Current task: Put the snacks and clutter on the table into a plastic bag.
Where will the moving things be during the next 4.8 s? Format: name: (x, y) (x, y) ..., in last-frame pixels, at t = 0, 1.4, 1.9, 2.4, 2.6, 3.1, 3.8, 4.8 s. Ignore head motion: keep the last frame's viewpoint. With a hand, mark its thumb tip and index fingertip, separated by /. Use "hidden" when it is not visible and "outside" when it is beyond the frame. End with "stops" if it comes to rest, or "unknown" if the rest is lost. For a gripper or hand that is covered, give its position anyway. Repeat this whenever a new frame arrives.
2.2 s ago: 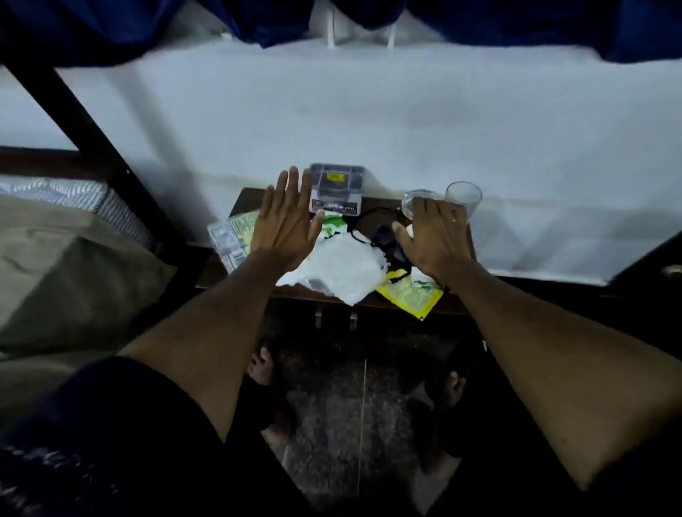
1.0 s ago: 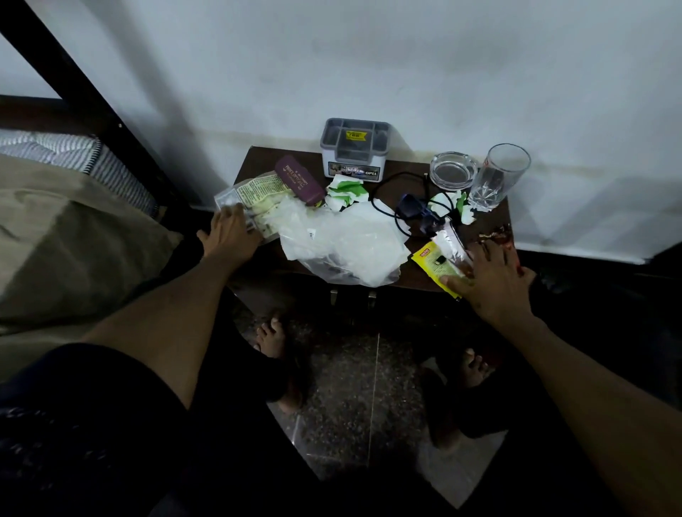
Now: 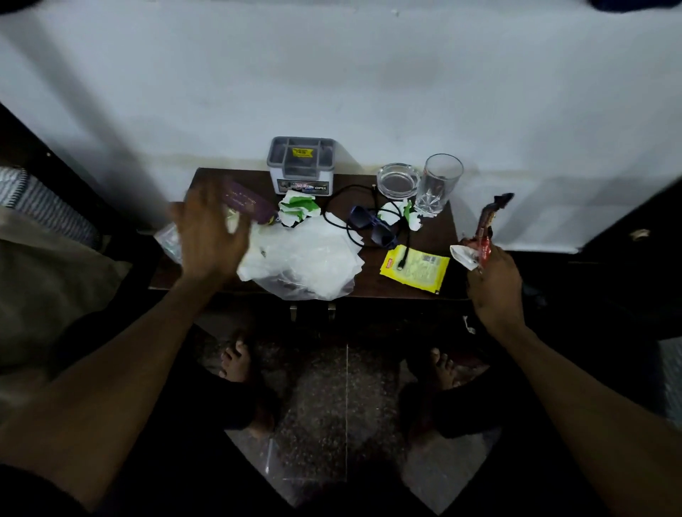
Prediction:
red and silver snack wrapper: (482, 239) (528, 333) (495, 325) (495, 325) (495, 325) (495, 325) (495, 325) hidden
clear crumpled plastic bag: (298, 261) (298, 261) (298, 261) (298, 261) (281, 252) (348, 155) (426, 158) (573, 244)
clear packet with yellow-green print: (174, 239) (174, 239) (174, 239) (197, 239) (198, 239) (172, 227) (148, 162) (545, 257)
left hand: (245, 207)/(226, 186) (509, 302)/(514, 280) (211, 192)/(172, 173) (207, 257)/(164, 250) (187, 255)/(166, 252) (150, 199)/(146, 219) (129, 131)/(114, 144) (540, 295)/(531, 280)
right hand: (482, 274)/(476, 249) (526, 310)/(561, 292) (313, 291)/(325, 234) (293, 290)/(292, 244) (307, 270)/(297, 248) (368, 193)/(367, 178) (443, 200)/(442, 182) (561, 273)/(566, 271)

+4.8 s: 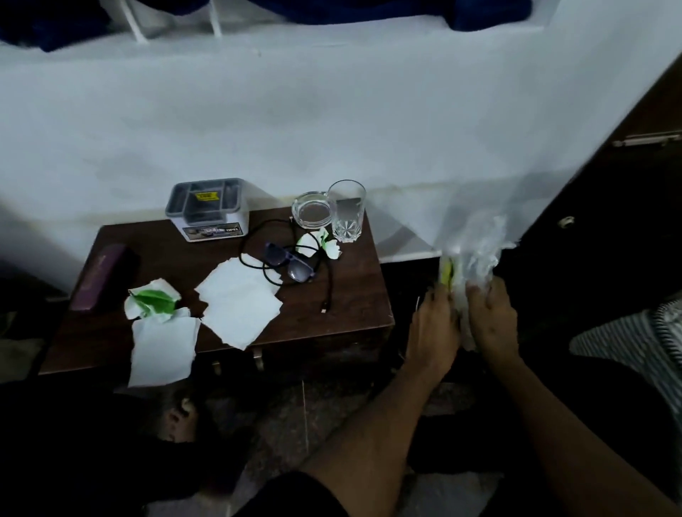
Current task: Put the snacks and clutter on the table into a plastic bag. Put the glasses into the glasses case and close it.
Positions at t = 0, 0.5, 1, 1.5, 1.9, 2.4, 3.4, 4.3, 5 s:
clear crumpled plastic bag: (476, 254) (424, 307) (421, 301) stops
clear packet with yellow-green print: (448, 273) (440, 338) (435, 343) stops
purple glasses case: (98, 277) (98, 277) (98, 277) (98, 277) (100, 271) (88, 236) (107, 276) stops
crumpled green and white paper: (153, 302) (153, 302) (153, 302) (153, 302) (153, 302) (153, 302) (303, 238) (336, 279) (447, 297)
small green and white paper scrap: (319, 244) (319, 244) (319, 244) (319, 244) (319, 244) (319, 244) hidden (327, 243) (450, 260)
left hand: (455, 310)/(446, 294) (421, 360)/(392, 324) (421, 375)/(429, 318) (194, 264)/(174, 222) (111, 295)/(73, 288) (93, 253)/(81, 262) (246, 239)/(238, 228) (314, 237)/(318, 239) (432, 257)/(448, 252)
right hand: (472, 284)/(479, 279) (414, 350)/(424, 319) (433, 321)/(421, 313) (343, 243)/(354, 240) (242, 248)/(242, 241) (225, 246)/(223, 236) (296, 234)/(305, 214) (340, 263)/(340, 248) (453, 277)/(453, 254)

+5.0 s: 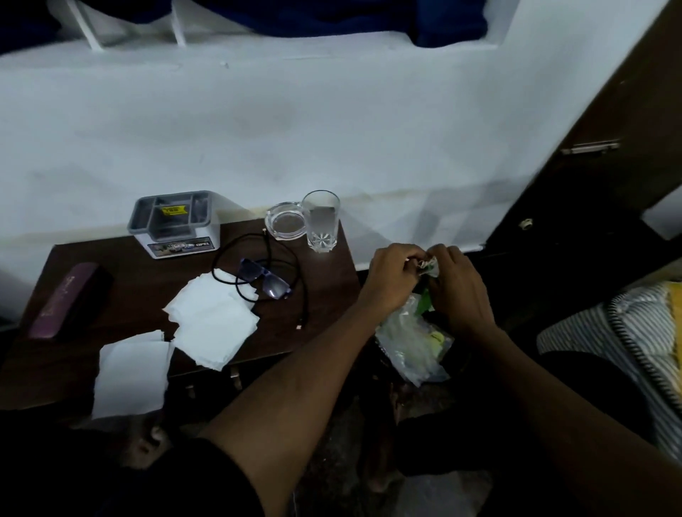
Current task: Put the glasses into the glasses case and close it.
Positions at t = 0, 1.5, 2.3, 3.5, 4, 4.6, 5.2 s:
purple glasses case: (63, 301) (73, 294) (158, 273) (159, 260) (193, 269) (129, 257) (113, 258)
blue-framed sunglasses: (264, 278) hidden hidden hidden hidden (266, 276) (240, 233)
left hand: (409, 263)/(424, 258) (88, 323)/(48, 305) (121, 263)/(129, 252) (155, 267)/(159, 260) (168, 295)/(174, 265) (96, 294)/(98, 247) (105, 290)/(69, 240)
right hand: (430, 282)/(429, 260) (192, 269)/(188, 268) (158, 250)/(147, 248) (161, 263)/(177, 268) (194, 232)/(209, 245) (268, 263)/(274, 266) (246, 247)/(247, 244)

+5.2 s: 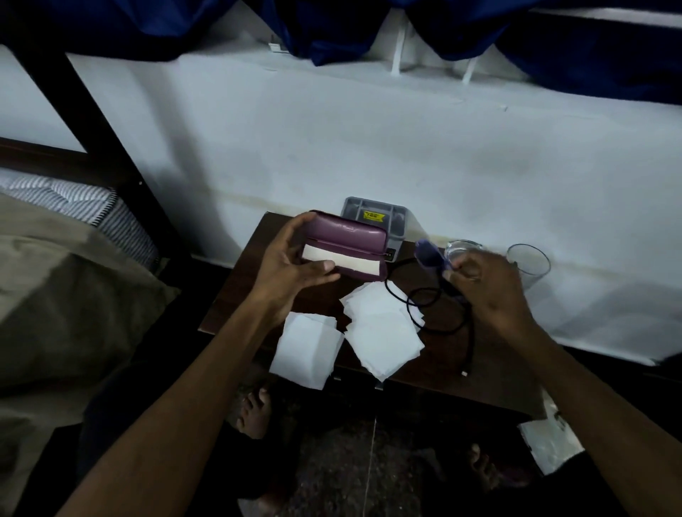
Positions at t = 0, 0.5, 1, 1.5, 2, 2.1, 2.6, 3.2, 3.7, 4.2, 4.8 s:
purple glasses case: (343, 247) (349, 238) (353, 245) (348, 246) (346, 238) (346, 237) (359, 229) (361, 229) (361, 229) (361, 226) (347, 235)
blue-framed sunglasses: (442, 261) (348, 254) (348, 244) (344, 240) (340, 236) (342, 236) (359, 245) (359, 248) (359, 246) (359, 242) hidden
left hand: (332, 273)/(319, 222) (344, 273)/(335, 227) (337, 256)/(331, 236) (331, 246)/(327, 239) (327, 252)/(316, 227) (330, 253)/(318, 226) (339, 271)/(331, 220) (341, 271)/(326, 211) (342, 267)/(328, 211) (338, 262)/(327, 214) (331, 237)/(321, 230)
right hand: (447, 278)/(452, 275) (367, 260)/(357, 244) (374, 238)/(377, 203) (360, 264)/(356, 225) (390, 241)/(387, 231) (388, 248)/(380, 235) (385, 242)/(380, 230) (389, 239)/(380, 239) (393, 239)/(379, 233) (387, 220)/(387, 183) (359, 252)/(356, 218)

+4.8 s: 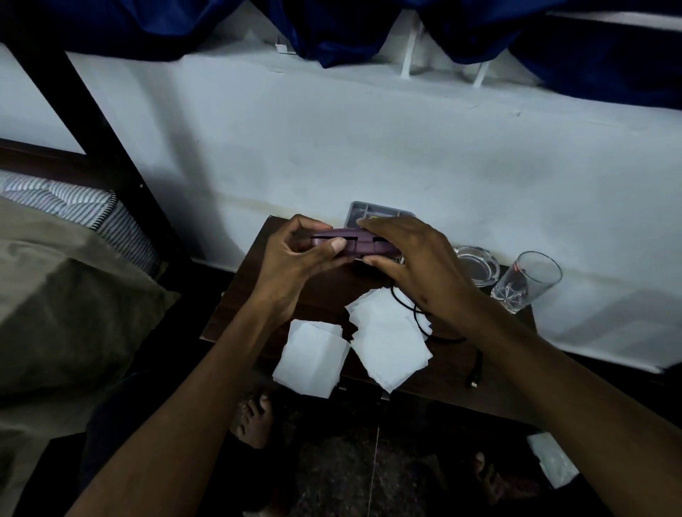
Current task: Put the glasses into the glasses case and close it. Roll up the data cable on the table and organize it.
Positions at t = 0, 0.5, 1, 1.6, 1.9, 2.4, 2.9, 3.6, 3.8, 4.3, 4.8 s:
purple glasses case: (357, 243) (322, 241) (282, 229) (303, 222) stops
black data cable: (432, 318) (432, 318) (432, 318) (432, 318) (432, 318) (432, 318) (432, 318) (432, 318) (432, 318) (432, 318) (474, 291)
small white napkin stack: (311, 358) (311, 358) (311, 358) (311, 358) (311, 358) (316, 358) (319, 333) (335, 334) stops
left hand: (340, 245)/(329, 237) (305, 249)/(318, 226) (264, 238)/(275, 226) (278, 249)/(276, 231) (253, 305)/(250, 319) (299, 362)/(295, 378) (300, 349)/(292, 345) (313, 288)/(297, 286) (340, 274)/(330, 275) (419, 289)/(399, 282) (420, 300)/(401, 275)
right hand: (369, 260)/(365, 225) (340, 258)/(340, 233) (306, 250)/(295, 226) (331, 262)/(313, 244) (346, 343)/(329, 325) (468, 351)/(454, 338) (468, 351)/(456, 337) (490, 335)/(485, 322) (479, 327)/(480, 312) (470, 311)/(481, 299) (474, 312)/(482, 305)

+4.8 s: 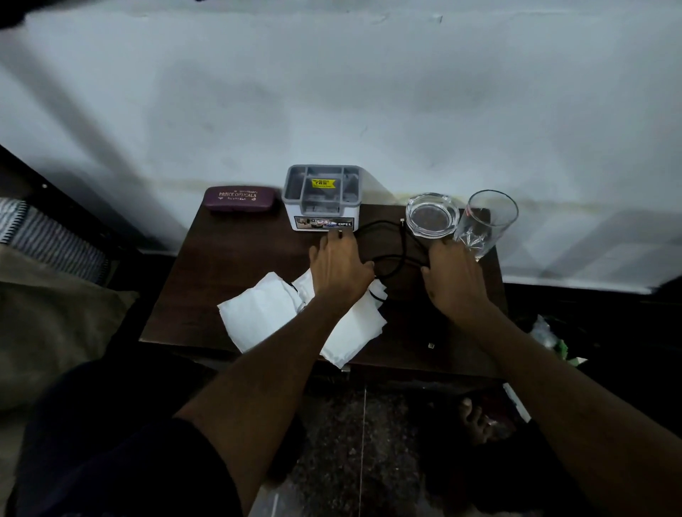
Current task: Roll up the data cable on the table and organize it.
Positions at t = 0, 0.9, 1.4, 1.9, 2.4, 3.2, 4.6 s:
black data cable: (392, 253) (397, 253) (399, 253) (392, 246) (406, 196) (395, 167) (367, 163)
left hand: (371, 263)/(349, 239) (375, 252)/(358, 267) (376, 259)/(377, 266) (384, 207)/(388, 223) (358, 140)/(377, 153) (357, 144)/(376, 154) (336, 128)/(377, 132)
right hand: (430, 267)/(439, 258) (428, 249)/(434, 252) (429, 255)/(430, 251) (408, 224)/(404, 195) (465, 145)/(437, 110) (465, 64)/(434, 69) (401, 179)/(412, 160)

